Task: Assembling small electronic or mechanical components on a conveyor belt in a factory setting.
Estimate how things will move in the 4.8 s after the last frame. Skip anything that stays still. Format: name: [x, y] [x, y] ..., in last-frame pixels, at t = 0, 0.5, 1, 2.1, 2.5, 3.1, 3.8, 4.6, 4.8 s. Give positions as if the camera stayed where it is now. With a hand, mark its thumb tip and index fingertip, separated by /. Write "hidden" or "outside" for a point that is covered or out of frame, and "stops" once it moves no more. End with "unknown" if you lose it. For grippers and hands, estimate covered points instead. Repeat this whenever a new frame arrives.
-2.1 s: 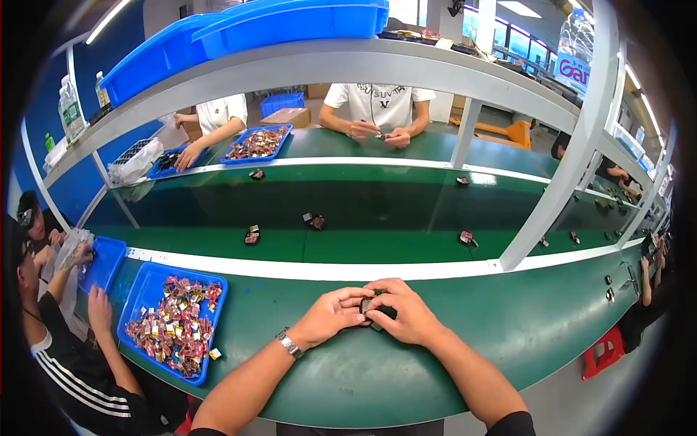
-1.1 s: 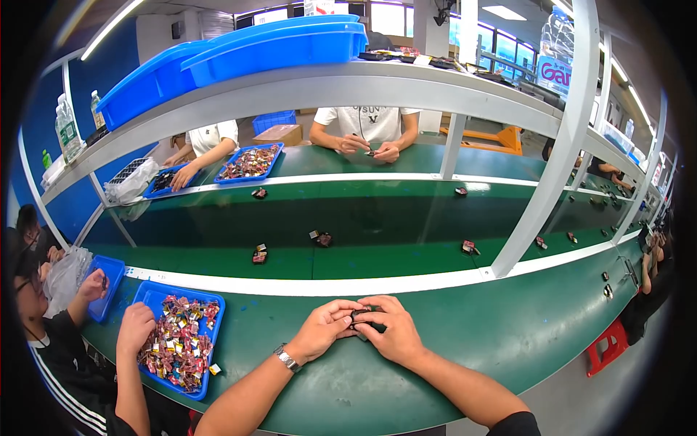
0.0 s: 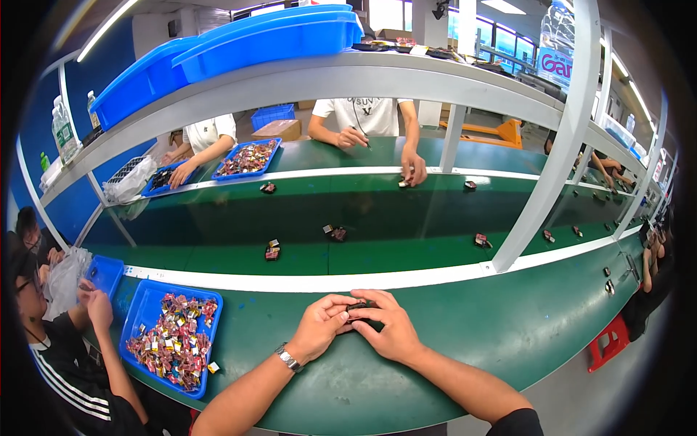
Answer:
small black casing with red circuit board: [358, 313] [354, 312] [354, 312] [355, 315] [356, 315] [425, 247] [446, 244] stops
small black casing with red circuit board: [338, 233] [338, 233] [338, 233] [338, 233] [338, 233] [338, 233] [352, 273] [359, 319] [359, 321]
left hand: [349, 314]/[354, 302] [347, 311]/[356, 300] [348, 311]/[357, 299] [350, 311]/[353, 303] [352, 314]/[355, 303] [350, 311]/[355, 301] [335, 295]/[344, 294] [353, 316]/[362, 306] [354, 321]/[363, 306]
right hand: [357, 323]/[351, 313] [363, 317]/[361, 311] [361, 317]/[360, 309] [361, 311]/[361, 301] [362, 311]/[361, 302] [426, 238]/[432, 233] [378, 282]/[379, 248] [367, 331]/[365, 324] [366, 328]/[363, 324]

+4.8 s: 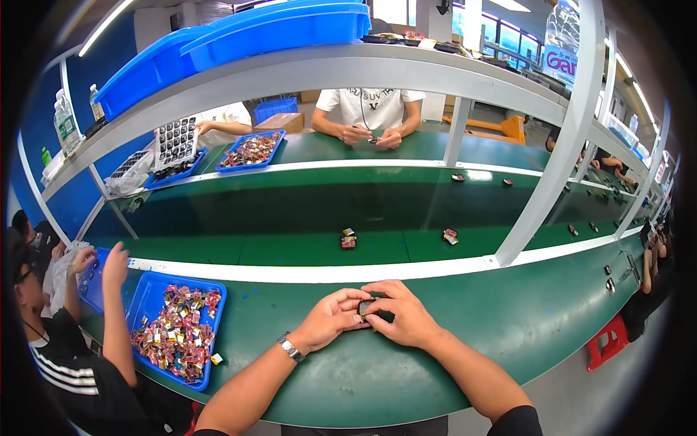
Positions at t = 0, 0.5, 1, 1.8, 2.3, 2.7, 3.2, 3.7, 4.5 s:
small black casing with red circuit board: [367, 310] [374, 310] [378, 310] [382, 305] [381, 303] [363, 302] [366, 301] [372, 300] [372, 306]
right hand: [370, 319]/[368, 314] [372, 316]/[369, 310] [366, 316]/[362, 307] [366, 315]/[362, 306] [367, 309]/[363, 298] [367, 310]/[364, 302] [366, 311]/[365, 302] [367, 308]/[366, 300] [365, 306]/[368, 295]

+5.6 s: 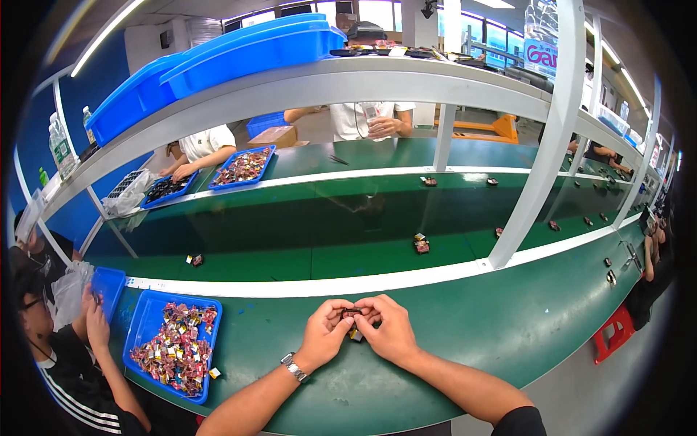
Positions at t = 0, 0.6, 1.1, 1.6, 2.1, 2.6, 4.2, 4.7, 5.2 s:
small black casing with red circuit board: [353, 318] [373, 278] [460, 248] stops
small black casing with red circuit board: [421, 244] [421, 244] [437, 242] [346, 333] [348, 321] [355, 317] [355, 315] [352, 314] [350, 313]
left hand: [350, 318]/[351, 307] [342, 310]/[338, 291] [347, 313]/[352, 305] [343, 308]/[360, 315] [346, 313]/[356, 306] [351, 318]/[359, 304] [343, 314]/[352, 305] [341, 316]/[347, 307] [342, 312]/[348, 302]
right hand: [357, 316]/[358, 307] [374, 271]/[379, 268] [434, 248]/[451, 237] [366, 338]/[361, 309] [364, 329]/[356, 315] [363, 329]/[361, 323] [355, 325]/[350, 316] [353, 326]/[350, 317] [357, 320]/[353, 312]

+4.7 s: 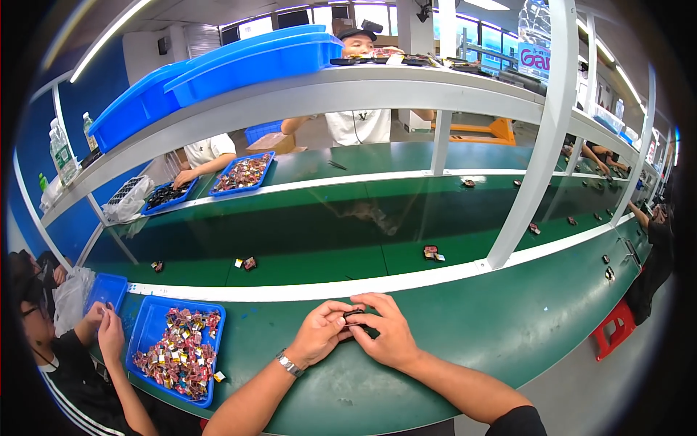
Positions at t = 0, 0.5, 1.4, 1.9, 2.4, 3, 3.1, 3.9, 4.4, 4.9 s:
small black casing with red circuit board: [354, 316] [351, 315] [355, 317] [354, 316] [355, 321] [410, 255] [417, 246] stops
small black casing with red circuit board: [248, 263] [248, 263] [248, 263] [248, 263] [248, 263] [248, 263] [248, 263] [296, 335] [338, 316] [333, 314]
left hand: [344, 318]/[349, 310] [345, 314]/[350, 304] [348, 317]/[355, 306] [347, 313]/[350, 306] [349, 316]/[350, 308] [335, 302]/[334, 298] [322, 296]/[321, 293] [343, 310]/[354, 315] [341, 312]/[351, 304] [345, 314]/[352, 305]
right hand: [355, 328]/[352, 319] [359, 322]/[355, 314] [358, 320]/[357, 313] [356, 318]/[355, 310] [358, 316]/[358, 308] [380, 247]/[380, 234] [339, 267]/[342, 249] [363, 334]/[356, 306] [360, 321]/[354, 311] [362, 323]/[362, 318]

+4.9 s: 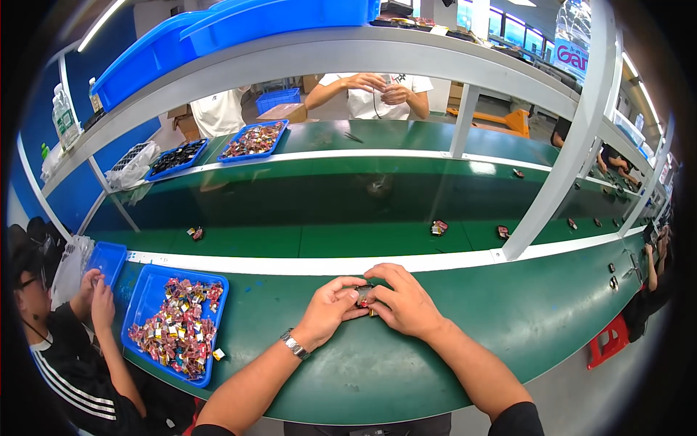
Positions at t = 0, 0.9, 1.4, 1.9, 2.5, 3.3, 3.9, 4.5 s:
right hand: [374, 304]/[376, 299] [372, 306]/[373, 302] [366, 305]/[366, 298] [365, 305]/[361, 297] [362, 306]/[358, 295] [367, 300]/[364, 292] stops

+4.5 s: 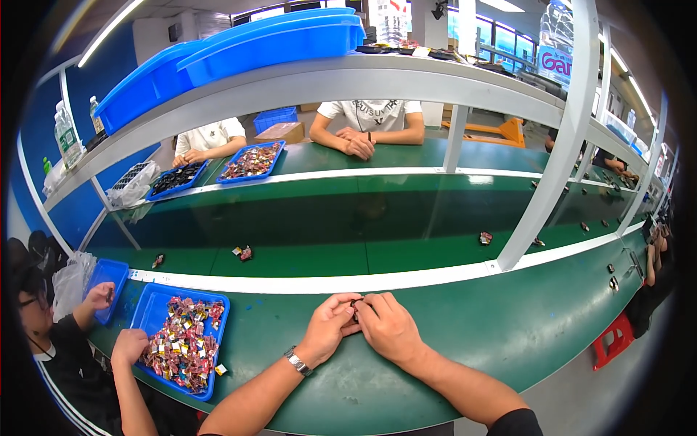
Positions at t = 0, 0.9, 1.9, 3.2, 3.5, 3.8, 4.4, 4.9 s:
small black casing with red circuit board: [356, 307] [354, 317] [353, 308] [377, 266] [395, 236] [403, 240] stops
small black casing with red circuit board: [244, 253] [244, 253] [244, 253] [244, 253] [244, 253] [244, 253] [311, 322] [354, 307]
left hand: [351, 309]/[359, 298] [350, 308]/[355, 302] [352, 312]/[359, 300] [344, 295]/[343, 281] [337, 287]/[339, 282] [314, 280]/[312, 279] [344, 294]/[356, 300] [348, 306]/[357, 297]
right hand: [364, 316]/[363, 306] [359, 314]/[357, 301] [361, 314]/[361, 307] [366, 269]/[366, 255] [380, 244]/[384, 228] [299, 264]/[317, 237] [361, 326]/[356, 281] [366, 317]/[362, 302]

